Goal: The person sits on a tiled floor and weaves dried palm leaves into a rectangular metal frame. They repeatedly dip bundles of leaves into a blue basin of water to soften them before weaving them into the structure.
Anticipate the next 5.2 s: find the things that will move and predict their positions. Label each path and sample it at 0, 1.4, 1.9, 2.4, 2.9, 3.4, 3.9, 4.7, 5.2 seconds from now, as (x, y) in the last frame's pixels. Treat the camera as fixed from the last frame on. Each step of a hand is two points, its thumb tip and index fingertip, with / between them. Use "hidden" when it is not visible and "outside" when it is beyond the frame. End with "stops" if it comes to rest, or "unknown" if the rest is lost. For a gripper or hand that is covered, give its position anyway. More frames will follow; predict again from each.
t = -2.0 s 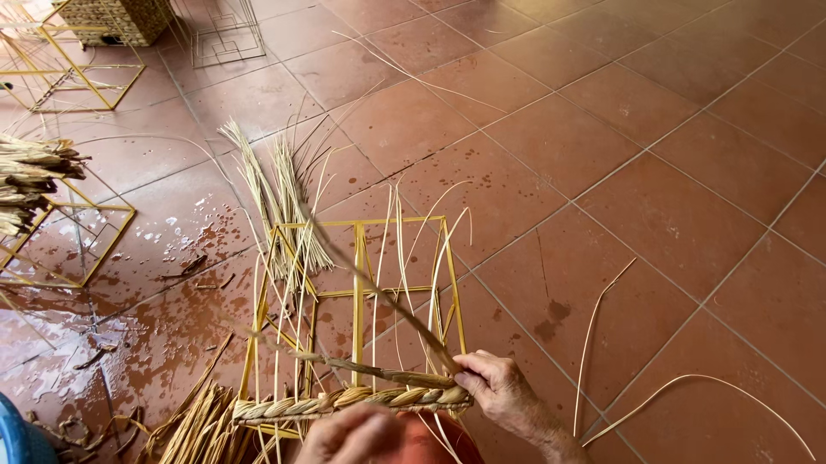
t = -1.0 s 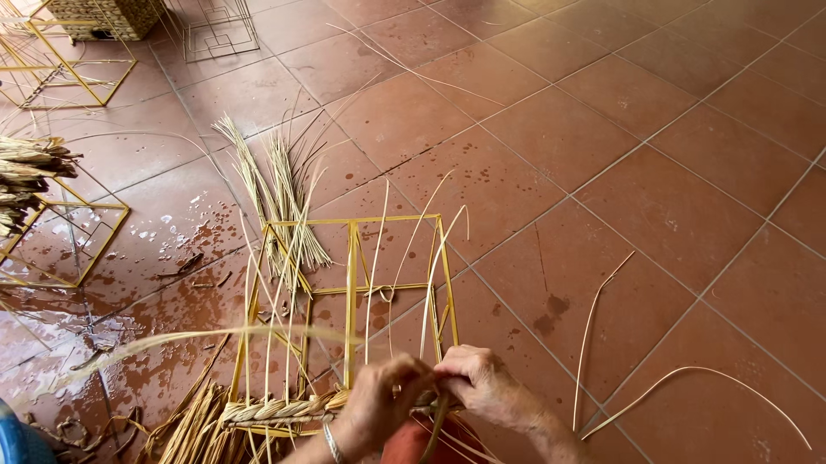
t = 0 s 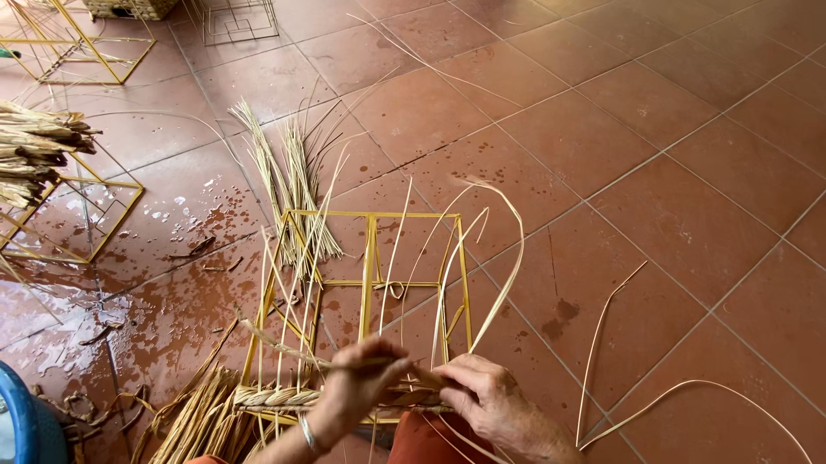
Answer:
left hand: (411, 373)/(411, 356) (400, 414)/(415, 396) (316, 436)/(318, 390) (373, 397)/(382, 373) (413, 405)/(407, 394) (408, 371)/(407, 380) (417, 369)/(401, 354) (373, 452)/(378, 425) (354, 389)/(363, 381)
right hand: (444, 384)/(435, 370) (433, 384)/(437, 388) (429, 377)/(439, 353) (422, 397)/(420, 388) (436, 378)/(431, 380) (430, 391)/(430, 386) (414, 394)/(419, 392) (416, 385)/(420, 377) (404, 406)/(398, 391)

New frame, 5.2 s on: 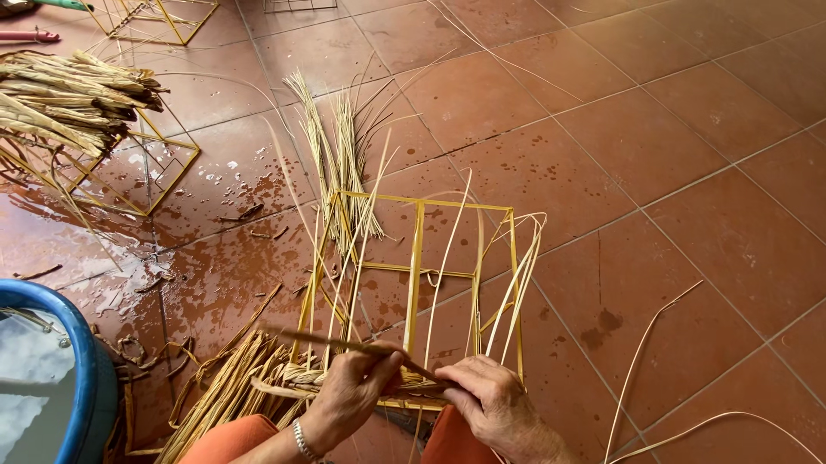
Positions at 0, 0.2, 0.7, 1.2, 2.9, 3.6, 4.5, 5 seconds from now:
single flat dried leaf strip: hidden hidden hidden hidden (221, 348) (326, 377) (324, 369) (296, 362)
left hand: (400, 364)/(409, 358) (417, 367)/(417, 353) (415, 388)/(419, 397) (373, 383)/(380, 373) (184, 385)/(188, 378) (425, 402)/(421, 381) (437, 400)/(436, 381) (403, 371)/(405, 361)
right hand: (447, 387)/(442, 372) (449, 381)/(444, 369) (438, 366)/(433, 358) (425, 361)/(432, 367) unknown

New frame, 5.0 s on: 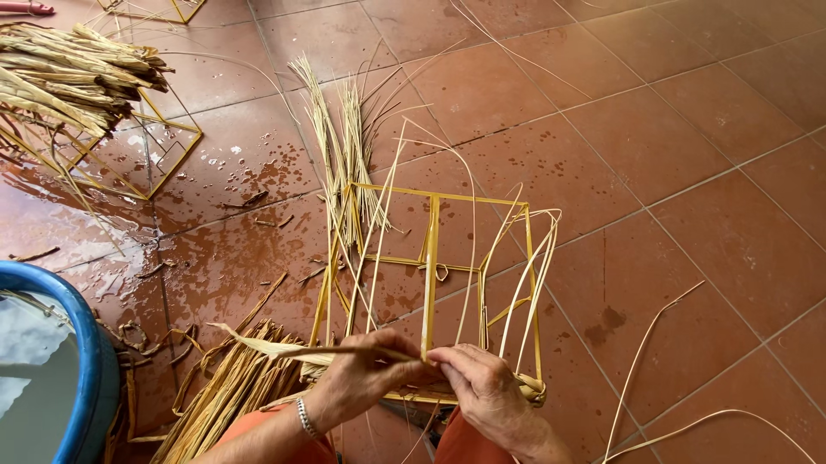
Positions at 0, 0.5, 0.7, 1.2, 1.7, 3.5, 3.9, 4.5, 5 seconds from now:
yellow metal frame with partly woven rim: (429, 296) (430, 305) (432, 304) (429, 304) (442, 298) hidden hidden hidden (425, 245)
tied bundle of pale dried leaves: hidden hidden hidden hidden hidden outside outside outside (149, 306)
single flat dried leaf strip: (310, 356) (306, 366) (299, 368) (288, 402) (344, 381) hidden hidden hidden hidden
left hand: (420, 368)/(421, 357) (416, 335)/(426, 323) (426, 335)/(416, 304) (403, 383)/(400, 382) (335, 323)/(342, 315) outside outside outside outside
right hand: (440, 368)/(432, 354) (436, 352)/(436, 349) (431, 358)/(436, 372) (423, 349)/(430, 351) (436, 344)/(443, 333) unknown

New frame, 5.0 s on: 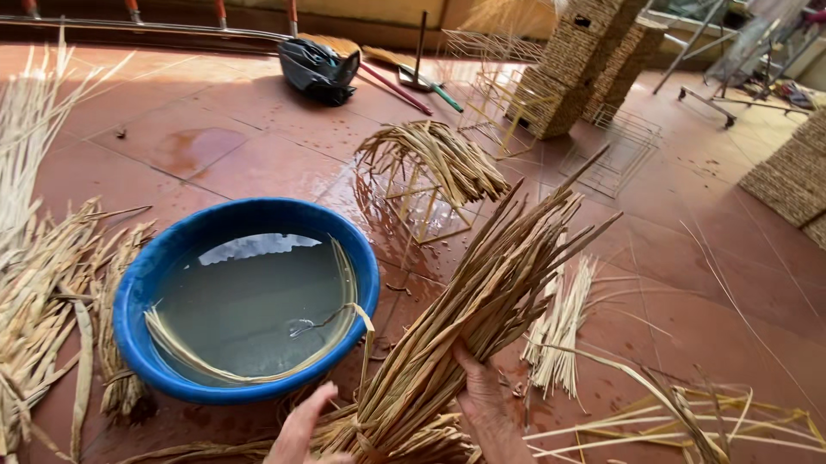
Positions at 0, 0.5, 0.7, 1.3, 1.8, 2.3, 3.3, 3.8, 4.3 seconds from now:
loose bundle of golden-brown leaves: (336, 445) (336, 445) (336, 445) (336, 445) (336, 445) (336, 445) (368, 439) outside outside
tied bundle of pale dried leaves: (458, 316) (522, 333) (519, 335) (514, 282) (568, 290) (576, 295) (813, 458) hidden hidden
left hand: (354, 442)/(331, 375) (478, 374)/(474, 340) (471, 362)/(475, 345) (491, 281)/(476, 265) (489, 400)/(476, 368) (501, 423)/(487, 353) (377, 436)/(373, 411) outside/(331, 419) outside/(349, 429)
right hand: (455, 348)/(454, 333) (508, 360)/(509, 347) (523, 348)/(522, 353) (483, 385)/(492, 360) (511, 361)/(507, 349) (497, 359)/(504, 343) outside (627, 441)/(625, 407) (528, 448)/(525, 423)

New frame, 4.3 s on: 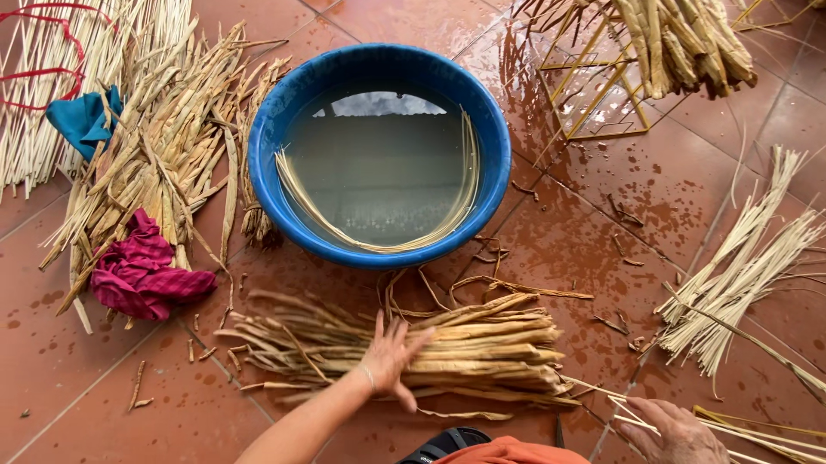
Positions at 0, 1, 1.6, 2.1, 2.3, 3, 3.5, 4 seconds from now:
loose bundle of golden-brown leaves: (400, 351) (415, 345) (400, 347) (563, 403) (568, 429) outside outside (304, 159)
left hand: (412, 414)/(430, 327) (396, 358)/(422, 325) (418, 335)/(423, 329) (591, 389)/(579, 354) (616, 386)/(593, 363) outside outside (327, 209)/(337, 146)
right hand: (626, 432)/(633, 403) (633, 456)/(643, 431) (634, 445)/(645, 414) (528, 460)/(686, 360) (548, 429)/(685, 341) (815, 323)/outside (563, 233)/(565, 222) (435, 209)/(437, 152)

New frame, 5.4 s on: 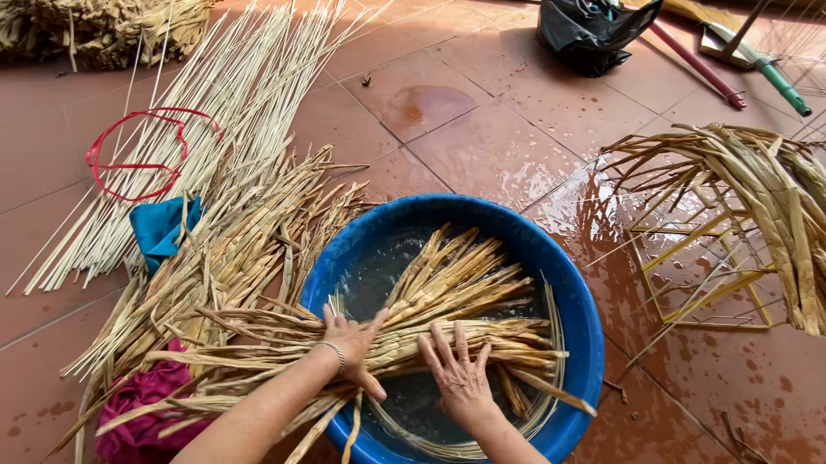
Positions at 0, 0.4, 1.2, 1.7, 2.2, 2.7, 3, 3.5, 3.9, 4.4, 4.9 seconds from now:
loose bundle of golden-brown leaves: (368, 342) (389, 346) (282, 194) (364, 340) (409, 327) (289, 204) (300, 211) (402, 339) (313, 198) (322, 332) (348, 251)
left hand: (380, 404)/(383, 304) (376, 359)/(386, 318) (383, 181)/(395, 161) (375, 338)/(393, 319) (424, 344)/(428, 327) (359, 202)/(385, 178) (389, 226)/(405, 204) (429, 348)/(445, 342) (408, 198)/(420, 191) (348, 323)/(346, 324) (421, 261)/(420, 252)
right hand: (445, 388)/(428, 333) (438, 397)/(429, 365) (506, 434)/(506, 413) (523, 421)/(524, 419) (526, 416)/(527, 414) (524, 418)/(526, 419) (524, 417)/(524, 418) (521, 428)/(522, 427) (523, 427)/(526, 429) (520, 425)/(521, 425) (497, 409)/(531, 356)

